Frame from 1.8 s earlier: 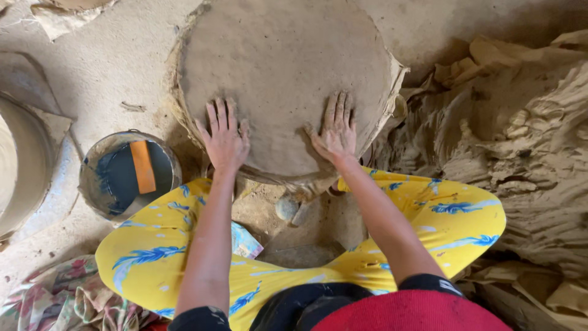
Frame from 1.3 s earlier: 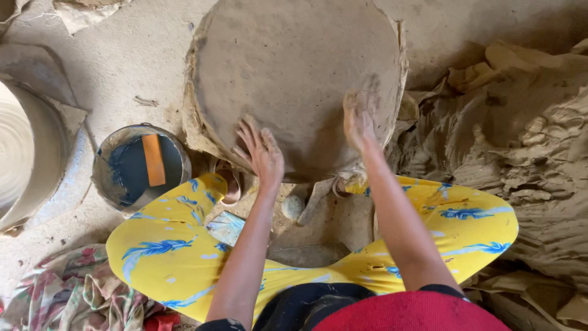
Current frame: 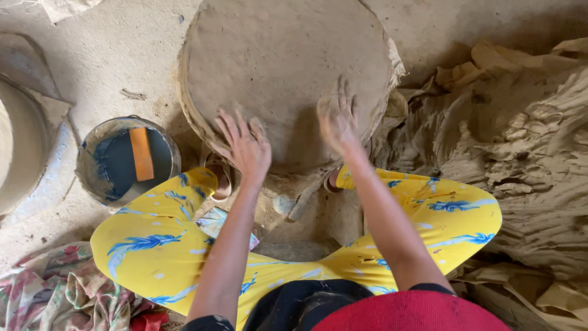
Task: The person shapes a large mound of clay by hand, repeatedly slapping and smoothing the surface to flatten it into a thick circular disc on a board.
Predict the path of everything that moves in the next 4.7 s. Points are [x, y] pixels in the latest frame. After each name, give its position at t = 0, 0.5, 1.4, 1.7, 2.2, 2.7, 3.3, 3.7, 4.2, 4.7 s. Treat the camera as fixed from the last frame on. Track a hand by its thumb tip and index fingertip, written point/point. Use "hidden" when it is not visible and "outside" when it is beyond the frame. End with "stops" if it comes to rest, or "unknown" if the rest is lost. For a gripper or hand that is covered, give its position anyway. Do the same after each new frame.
large round clay disc on cloth-covered board: [286, 72] [284, 79] [285, 70] [294, 81] [285, 76] [288, 84] [287, 72] [288, 83] [287, 73] [283, 74]
left hand: [254, 120]/[234, 103] [224, 103]/[206, 80] [258, 121]/[241, 100] [211, 83]/[196, 65] [27, 83]/[17, 60] [35, 89]/[27, 73] [42, 78]/[28, 62] [66, 83]/[46, 70] [62, 84]/[44, 62] [60, 74]/[50, 58]
right hand: [303, 126]/[316, 99] [299, 130]/[319, 106] [296, 123]/[318, 94] [320, 117]/[347, 92] [301, 123]/[323, 91] [316, 108]/[343, 79] [320, 114]/[332, 84] [317, 120]/[336, 90] [315, 120]/[339, 92] [310, 110]/[329, 81]

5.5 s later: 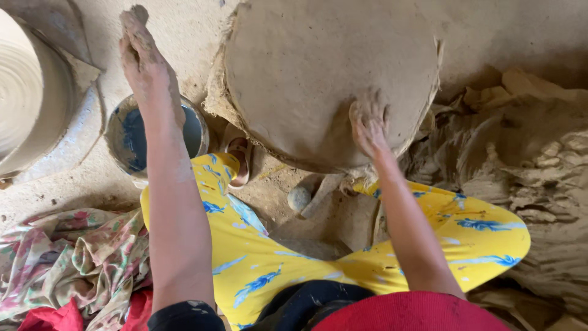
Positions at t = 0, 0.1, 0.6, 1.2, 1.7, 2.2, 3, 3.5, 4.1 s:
large round clay disc on cloth-covered board: [331, 72] [331, 66] [332, 62] [342, 67] [352, 58] [347, 51] [346, 51] [340, 52] [348, 56]
left hand: [135, 29]/[129, 6] [138, 30]/[126, 5] [166, 22]/[147, 1] [214, 19]/outside [309, 88]/[311, 57] [322, 99]/[316, 74] [362, 113]/[343, 93] [321, 95]/[314, 71] [335, 94]/[329, 60]
right hand: [347, 110]/[356, 89] [336, 113]/[355, 86] [346, 106]/[361, 83] [328, 126]/[347, 96] [396, 106]/[405, 93] [428, 117]/[433, 96] [433, 112]/[435, 89] [418, 124]/[430, 96] [420, 129]/[428, 101]

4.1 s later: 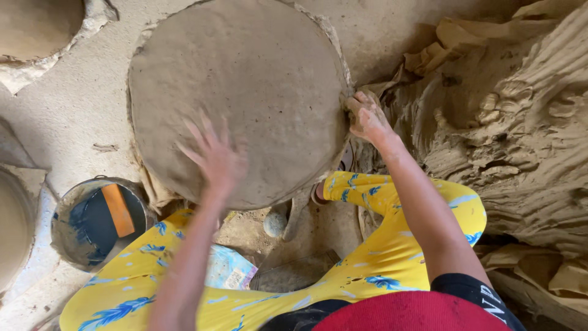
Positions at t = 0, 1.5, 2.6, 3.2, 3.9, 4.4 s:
small lump of clay trimmings: hidden hidden [348, 110] [347, 94] [342, 106] [348, 121]
left hand: [243, 141]/[221, 112] [208, 143]/[197, 121] [250, 154]/[221, 139] [236, 164]/[225, 140] [260, 155]/[244, 134] [278, 147]/[258, 128]
right hand: [353, 130]/[347, 101] [351, 131]/[346, 107] [350, 132]/[347, 110] [348, 119]/[349, 91] [348, 125]/[344, 99] [349, 143]/[354, 121]

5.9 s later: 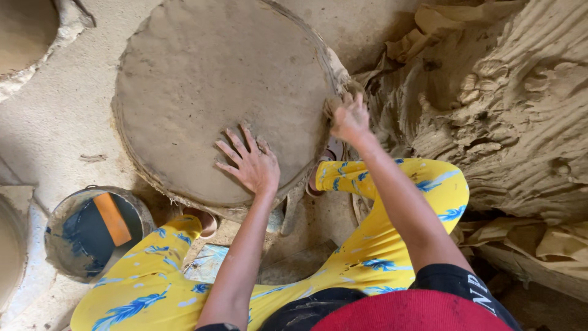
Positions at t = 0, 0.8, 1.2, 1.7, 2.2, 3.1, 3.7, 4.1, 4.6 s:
large round clay disc on cloth-covered board: [225, 99] [231, 105] [222, 111] [224, 119] [213, 117] [217, 113] [215, 128] [228, 109] [222, 114]
small lump of clay trimmings: [333, 108] [332, 80] [331, 178] hidden hidden hidden hidden hidden hidden
left hand: [262, 141]/[241, 124] [259, 157]/[247, 135] [249, 162]/[238, 138] [196, 178]/[167, 160] [168, 186]/[135, 191] [113, 193]/[107, 202] [141, 180]/[103, 161] [221, 171]/[196, 145] [242, 169]/[214, 151]
right hand: [335, 130]/[338, 103] [338, 115]/[339, 99] [349, 193]/[335, 177] unknown

